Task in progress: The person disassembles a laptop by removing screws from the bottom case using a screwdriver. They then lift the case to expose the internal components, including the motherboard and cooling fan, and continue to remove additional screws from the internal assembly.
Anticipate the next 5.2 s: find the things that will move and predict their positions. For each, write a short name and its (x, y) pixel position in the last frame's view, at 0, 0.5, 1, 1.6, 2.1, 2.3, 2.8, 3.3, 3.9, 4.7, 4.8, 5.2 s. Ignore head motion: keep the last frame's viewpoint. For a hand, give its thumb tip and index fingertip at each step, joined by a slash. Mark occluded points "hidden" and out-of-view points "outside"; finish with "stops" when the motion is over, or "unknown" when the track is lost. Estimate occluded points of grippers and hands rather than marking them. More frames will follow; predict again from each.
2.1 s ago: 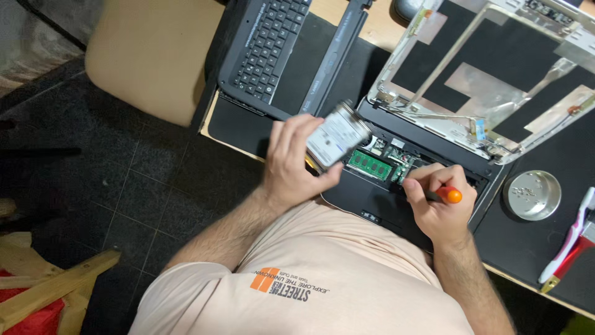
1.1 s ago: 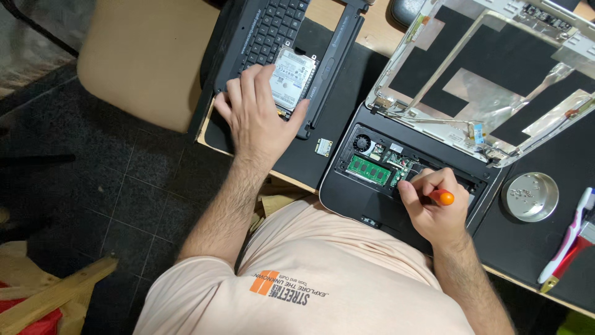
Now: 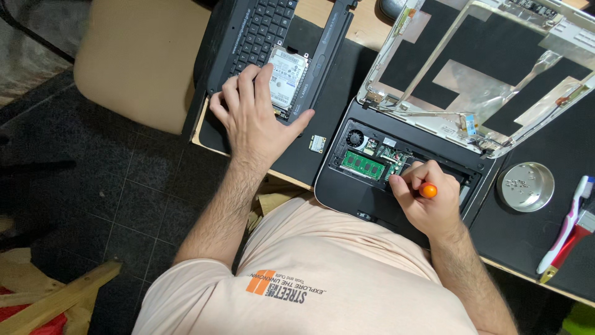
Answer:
orange-handled screwdriver: (424, 189) (423, 191) (422, 194) (423, 197) (477, 187) (459, 176) (417, 176) (413, 177) (426, 177) (432, 177) stops
small wireless card: (317, 143) (318, 142) (282, 92) stops
green RAM module: (363, 166) (363, 166) (363, 166) (363, 166) (363, 166) (363, 166) (363, 166) (363, 166) (365, 169) (272, 69) (274, 72) (277, 78)
left hand: (309, 111)/(270, 68) (319, 151)/(315, 134) (287, 103)/(280, 82) (287, 106)/(287, 90) (352, 156)/(358, 145) (346, 149)/(357, 131) (344, 150)/(357, 130) (344, 150)/(359, 133) (365, 163)/(360, 158) (259, 78)/(264, 82) (259, 78)/(263, 84) (271, 93)/(267, 82)
right hand: (393, 176)/(412, 188) (394, 176)/(411, 191) (394, 178)/(418, 192) (394, 179)/(418, 193) (475, 178)/(450, 186) (437, 165)/(433, 176) (395, 172)/(408, 170) (391, 172)/(403, 172) (404, 169)/(416, 169) (413, 170)/(429, 168) stops

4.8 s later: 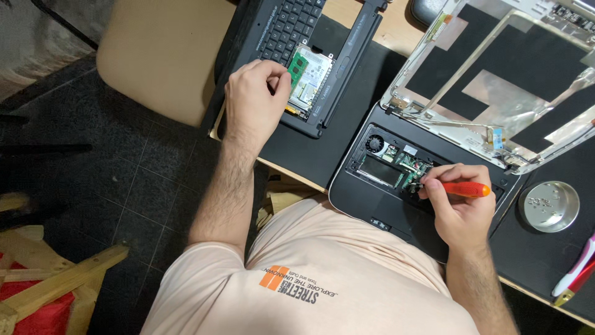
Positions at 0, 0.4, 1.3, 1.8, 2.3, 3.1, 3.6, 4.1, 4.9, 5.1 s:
orange-handled screwdriver: (451, 188) (452, 188) (453, 188) (507, 213) (531, 241) (533, 244) (540, 253) (541, 253) (525, 233) (527, 229)
opened laptop with bare lid: (443, 146) (443, 146) (443, 146) (443, 146) (443, 146) (445, 145) (453, 148) (457, 150) (444, 148) (450, 147)
left hand: (282, 75)/(286, 81) (293, 90)/(290, 79) (296, 89)/(291, 86) (373, 148)/(375, 127) (360, 154)/(379, 126) (367, 133)/(375, 112) (383, 145)/(374, 128) (379, 156)/(374, 131) (381, 159)/(375, 131) (385, 160)/(382, 123)
right hand: (431, 180)/(449, 179) (432, 180)/(450, 178) (434, 179)/(455, 177) (494, 199)/(516, 199) (553, 229)/(536, 228) (568, 243)/(539, 232) (581, 263)/(549, 242) (579, 258)/(543, 240) (555, 226)/(538, 219) (529, 221)/(551, 216)

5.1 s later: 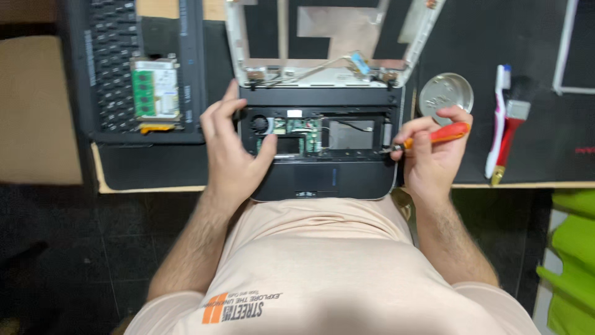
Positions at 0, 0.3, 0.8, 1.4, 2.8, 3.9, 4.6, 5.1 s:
orange-handled screwdriver: (428, 139) (434, 151) (412, 160) (404, 158) (413, 157) (414, 161) (409, 153) (439, 150)
left hand: (273, 138)/(246, 106) (266, 147)/(253, 133) (262, 139)/(255, 136) (262, 139)/(256, 141) stops
right hand: (424, 131)/(444, 116) (417, 151)/(464, 134) (390, 158)/(417, 146) (408, 165)/(400, 161) (428, 161)/(413, 144) (414, 169)/(417, 152) (403, 158)/(401, 139) (459, 158)/(444, 135)

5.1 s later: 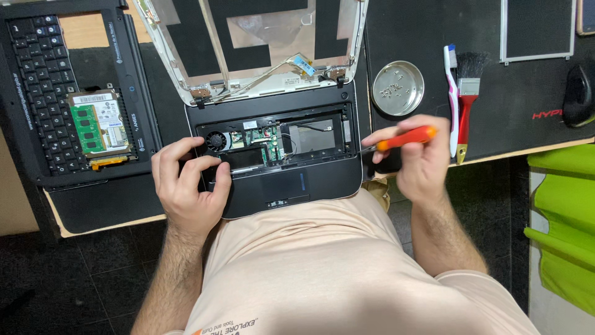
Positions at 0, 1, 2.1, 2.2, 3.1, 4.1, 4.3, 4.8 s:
orange-handled screwdriver: (398, 140) (381, 130) (288, 167) (289, 167) (272, 171) (274, 167) (282, 169) (276, 167)
right hand: (417, 146)/(402, 125) (357, 138)/(390, 118) (276, 170)/(275, 164) (281, 170)/(276, 163) (279, 179)/(270, 176) (286, 160)/(269, 166) (278, 181)/(279, 164) (285, 164)/(263, 156)

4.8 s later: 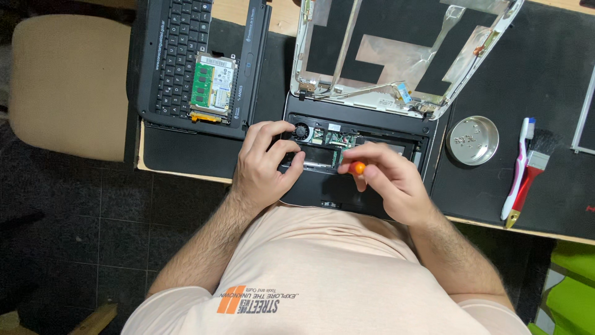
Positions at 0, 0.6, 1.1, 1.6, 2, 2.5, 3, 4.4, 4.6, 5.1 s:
orange-handled screwdriver: (355, 167) (355, 168) (355, 168) (358, 171) (356, 168) (360, 161) (405, 164) (383, 151) (311, 151) (291, 155)
left hand: (302, 148)/(297, 149) (301, 148)/(297, 149) (302, 148)/(297, 149) (301, 149)/(296, 150) (302, 149)/(297, 150) (301, 148)/(296, 150) (301, 148)/(297, 150) (268, 150)/(278, 138) (270, 158)/(274, 140) (270, 156)/(273, 136)
right hand: (365, 167)/(345, 155) (365, 167)/(343, 162) (357, 172)/(349, 164) (351, 186)/(353, 155) (349, 176)/(349, 160) (356, 167)/(353, 148) (429, 165)/(427, 148) (368, 160)/(381, 146) (305, 161)/(300, 139) (289, 159)/(279, 147)

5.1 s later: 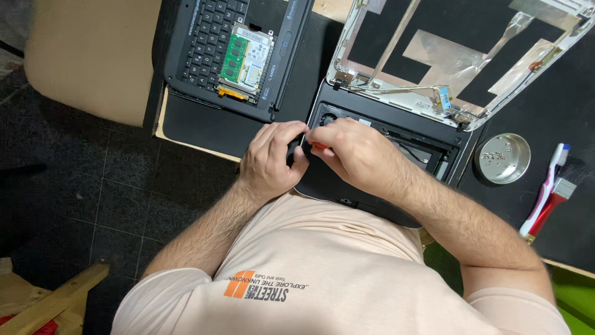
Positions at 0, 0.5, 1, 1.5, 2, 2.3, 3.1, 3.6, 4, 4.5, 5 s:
left hand: (297, 144)/(305, 124) (300, 145)/(308, 125) (298, 143)/(311, 130) stops
right hand: (315, 150)/(308, 136) (312, 155)/(296, 139) (317, 157)/(311, 134) (323, 149)/(312, 142) (320, 157)/(312, 133) (326, 149)/(311, 133) (327, 144)/(310, 143) (318, 161)/(312, 140) (327, 145)/(311, 141) (317, 158)/(317, 128) (327, 140)/(309, 125)

